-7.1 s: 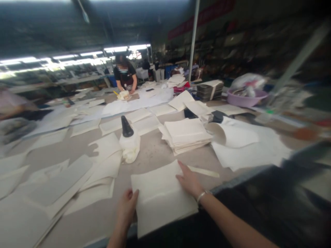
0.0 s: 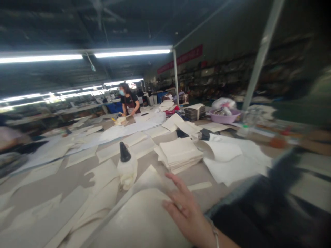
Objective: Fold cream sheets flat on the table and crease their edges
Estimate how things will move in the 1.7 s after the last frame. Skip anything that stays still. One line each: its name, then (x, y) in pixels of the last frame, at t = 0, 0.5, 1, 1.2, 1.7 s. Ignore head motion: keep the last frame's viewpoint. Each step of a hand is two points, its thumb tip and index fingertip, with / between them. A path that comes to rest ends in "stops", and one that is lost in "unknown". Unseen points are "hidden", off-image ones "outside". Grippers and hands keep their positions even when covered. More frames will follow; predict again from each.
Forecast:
cream sheet: (142, 224) (148, 221) (142, 243) (144, 247) (148, 240)
right hand: (166, 202)/(164, 208) (163, 189)/(159, 193) (163, 192)/(163, 194) (167, 194)/(167, 194) (172, 192)/(172, 190)

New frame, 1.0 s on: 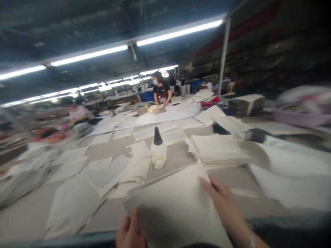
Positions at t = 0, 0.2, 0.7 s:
right hand: (200, 179)/(197, 182) (203, 183)/(201, 183) (209, 183)/(207, 182)

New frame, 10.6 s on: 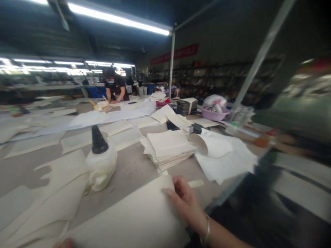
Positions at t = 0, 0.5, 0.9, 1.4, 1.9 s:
cream sheet: (132, 222) (149, 216) (138, 225) (144, 243) (145, 247)
right hand: (168, 189)/(172, 190) (173, 182)/(176, 177) (172, 183)/(174, 186) (167, 183)/(170, 185) (166, 184)/(168, 187)

